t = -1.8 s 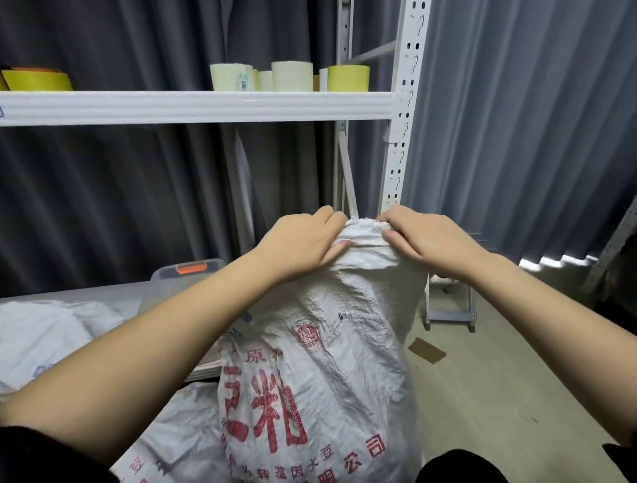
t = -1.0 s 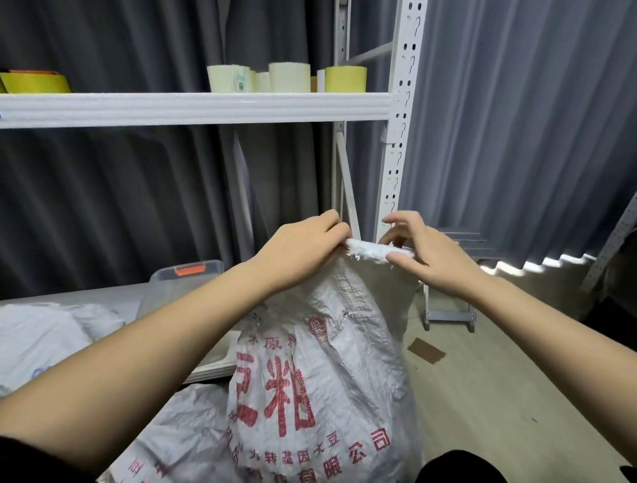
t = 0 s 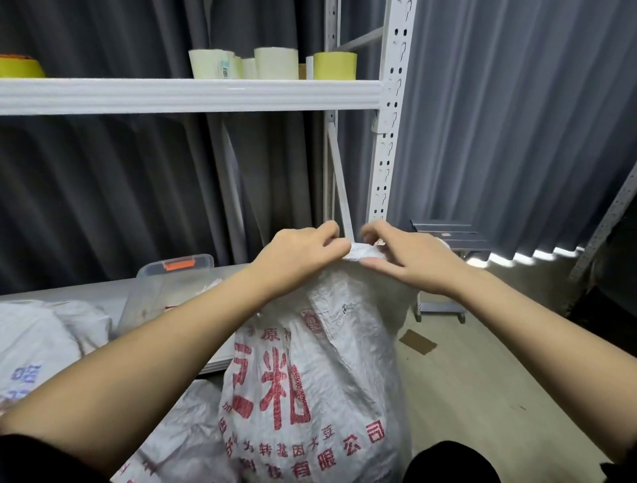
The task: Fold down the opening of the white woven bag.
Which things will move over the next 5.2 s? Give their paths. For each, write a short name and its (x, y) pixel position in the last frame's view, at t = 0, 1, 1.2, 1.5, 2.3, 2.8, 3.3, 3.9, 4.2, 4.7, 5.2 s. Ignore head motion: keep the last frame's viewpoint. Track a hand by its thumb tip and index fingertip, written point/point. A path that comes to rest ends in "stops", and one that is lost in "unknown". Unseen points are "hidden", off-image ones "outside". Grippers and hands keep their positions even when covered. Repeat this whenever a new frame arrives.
white woven bag with red lettering: (318, 368) (315, 372) (320, 367) (320, 369) (318, 369) (322, 370) (323, 369) (325, 371) (328, 366) (323, 372) (310, 406)
left hand: (312, 246)/(329, 244) (315, 252)/(331, 249) (307, 273)/(318, 259) (315, 279)/(316, 261) (294, 263)/(309, 260) (301, 282)/(302, 279) (275, 292)/(271, 286) (286, 297)/(277, 288) (250, 300)/(244, 278) (249, 309)/(264, 275) (240, 319)/(237, 302)
right hand: (360, 258)/(359, 235) (342, 268)/(330, 249) (381, 264)/(350, 242) (376, 268)/(362, 250) (345, 281)/(338, 261) (371, 278)/(358, 265) (335, 294)/(335, 288) (291, 293)/(296, 296) (292, 301)/(296, 293) (256, 329)/(266, 317) (240, 283)/(251, 296)

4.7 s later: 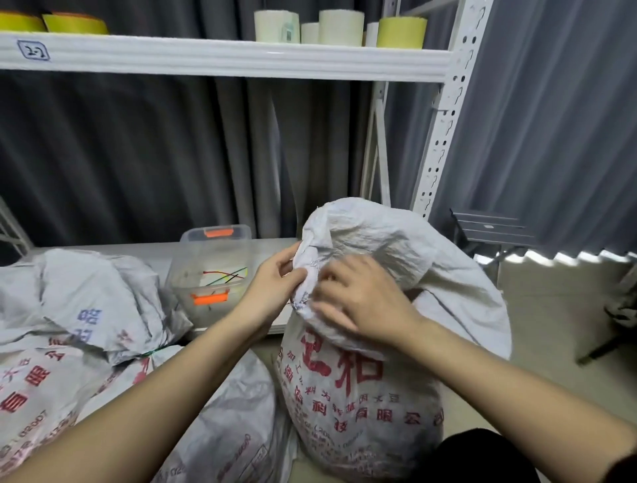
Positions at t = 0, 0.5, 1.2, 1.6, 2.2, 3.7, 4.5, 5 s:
white woven bag with red lettering: (373, 344) (361, 373) (358, 380) (357, 386) (354, 398) (342, 358) (347, 365) (356, 363)
left hand: (301, 276)/(318, 245) (297, 284)/(294, 268) (292, 284)/(280, 277) (268, 283)/(273, 293) (316, 272)/(308, 255) (322, 254)/(328, 241) (359, 278)/(357, 260) (359, 265)/(353, 253)
right hand: (312, 295)/(320, 285) (297, 250)/(308, 263) (282, 257)/(281, 261) (289, 271)/(302, 270) (302, 257)/(305, 255) (353, 249)/(359, 266) (362, 255)/(362, 270) (374, 260)/(375, 272)

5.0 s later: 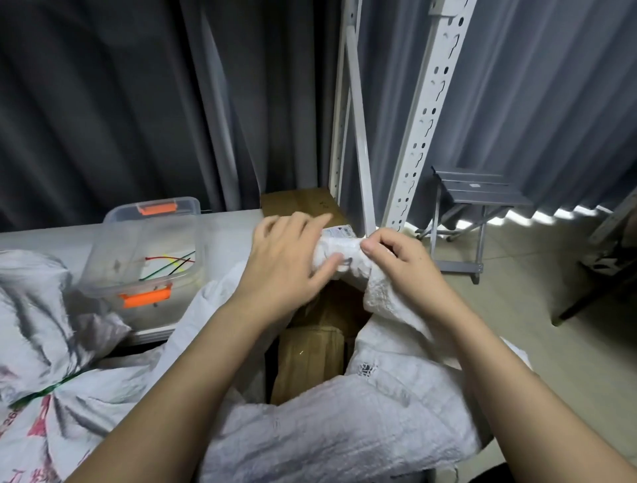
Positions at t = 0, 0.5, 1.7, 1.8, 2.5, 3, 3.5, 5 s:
white woven bag with red lettering: (343, 393) (348, 388) (354, 401) (356, 404) (358, 404) (366, 399) (386, 387) (354, 386)
left hand: (340, 250)/(330, 230) (326, 242)/(318, 253) (382, 217)/(363, 233) (401, 233)/(402, 220) (437, 243)/(423, 227) (409, 196)/(393, 215) (453, 211)/(440, 184) (382, 230)/(380, 203)
right hand: (361, 240)/(363, 258) (374, 255)/(375, 263) (421, 250)/(427, 254) (429, 240)/(427, 250) (438, 243)/(436, 249) (446, 266)/(454, 238) (476, 235)/(471, 194) (455, 227)/(485, 168)

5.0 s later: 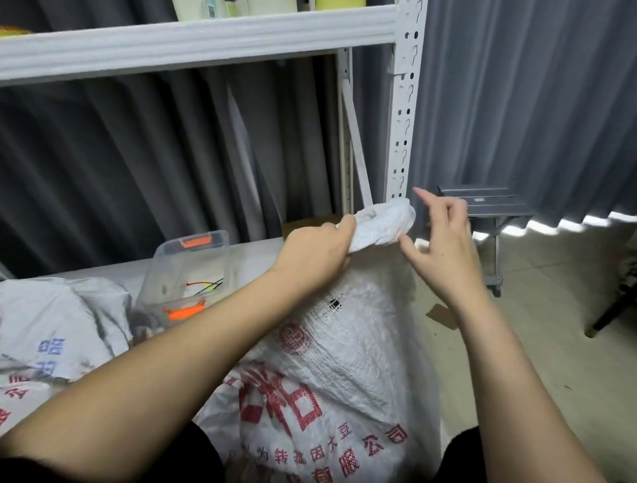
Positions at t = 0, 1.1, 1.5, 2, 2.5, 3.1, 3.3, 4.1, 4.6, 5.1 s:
white woven bag with red lettering: (328, 359) (333, 354) (332, 363) (334, 369) (338, 365) (336, 376) (334, 377) (337, 373) (339, 373) (336, 377)
left hand: (345, 239)/(343, 219) (323, 252)/(336, 237) (336, 255)/(337, 232) (354, 259)/(353, 253) (341, 289)/(336, 287) (333, 307)/(327, 281) (304, 282)/(307, 281) (325, 291)/(327, 283) (300, 310)/(305, 285) (308, 310)/(321, 285)
right hand: (402, 233)/(418, 187) (391, 248)/(383, 227) (407, 239)/(410, 235) (376, 258)/(369, 232) (383, 262)/(385, 260) (353, 290)/(361, 287) (354, 296)/(357, 279) (379, 294)/(369, 270) (386, 298)/(355, 280) (387, 298)/(360, 279)

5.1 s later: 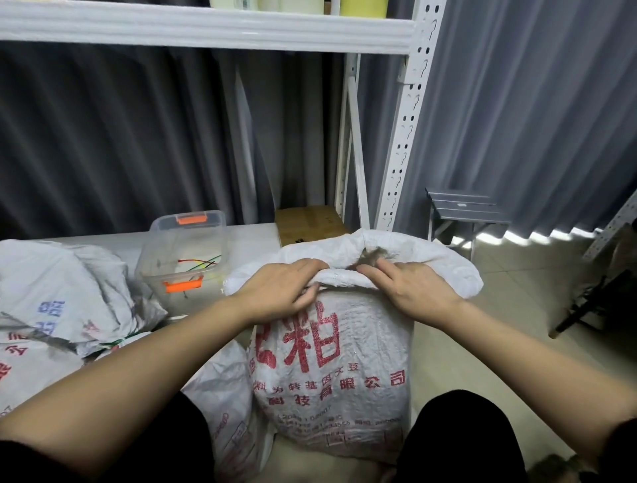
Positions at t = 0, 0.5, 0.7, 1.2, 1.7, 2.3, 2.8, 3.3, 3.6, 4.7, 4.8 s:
white woven bag with red lettering: (336, 344) (334, 346) (336, 346) (334, 347) (340, 343) (335, 346) (328, 366) (322, 364) (320, 360) (321, 345) (322, 344)
left hand: (318, 285)/(328, 266) (311, 296)/(310, 270) (277, 284)/(286, 275) (287, 292)/(291, 285) (282, 292)/(270, 260) (262, 296)/(272, 260) (267, 306)/(251, 294) (249, 304)/(254, 306) (245, 318)/(254, 307) (266, 262)/(258, 273) (272, 262)/(269, 263)
right hand: (384, 281)/(362, 264) (330, 290)/(337, 295) (333, 297)/(331, 287) (343, 298)/(340, 283) (309, 299)/(315, 298) (289, 281)/(284, 268) (250, 260)/(266, 266) (254, 276)/(264, 287) (259, 273)/(264, 275) (283, 258)/(286, 259) (288, 255)/(293, 262)

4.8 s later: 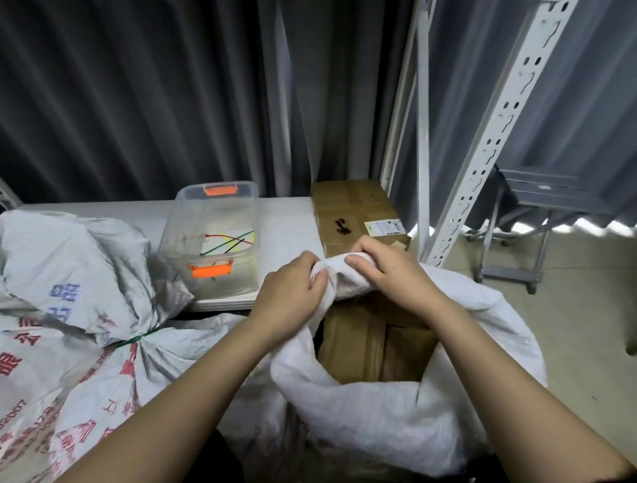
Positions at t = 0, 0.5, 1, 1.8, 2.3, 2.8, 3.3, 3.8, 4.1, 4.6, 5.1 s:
white woven bag with red lettering: (393, 383) (386, 383) (381, 382) (391, 379) (391, 380) (398, 383) (406, 383) (417, 379) (418, 378) (433, 382) (445, 386)
left hand: (325, 262)/(320, 262) (324, 254)/(328, 271) (324, 243)/(317, 249) (341, 242)/(336, 249) (382, 251)/(371, 258) (419, 254)/(401, 256) (464, 259)/(450, 247) (486, 237)/(484, 229) (485, 226)/(465, 244) (540, 238)/(508, 248) (547, 229)/(544, 222)
right hand: (347, 255)/(352, 263) (362, 260)/(360, 257) (365, 266)/(367, 246) (398, 256)/(401, 256) (408, 262)/(413, 253) (435, 250)/(437, 249) (469, 246)/(464, 255) (504, 245)/(495, 260) (503, 256)/(511, 254) (550, 263)/(559, 248) (564, 283)/(582, 276)

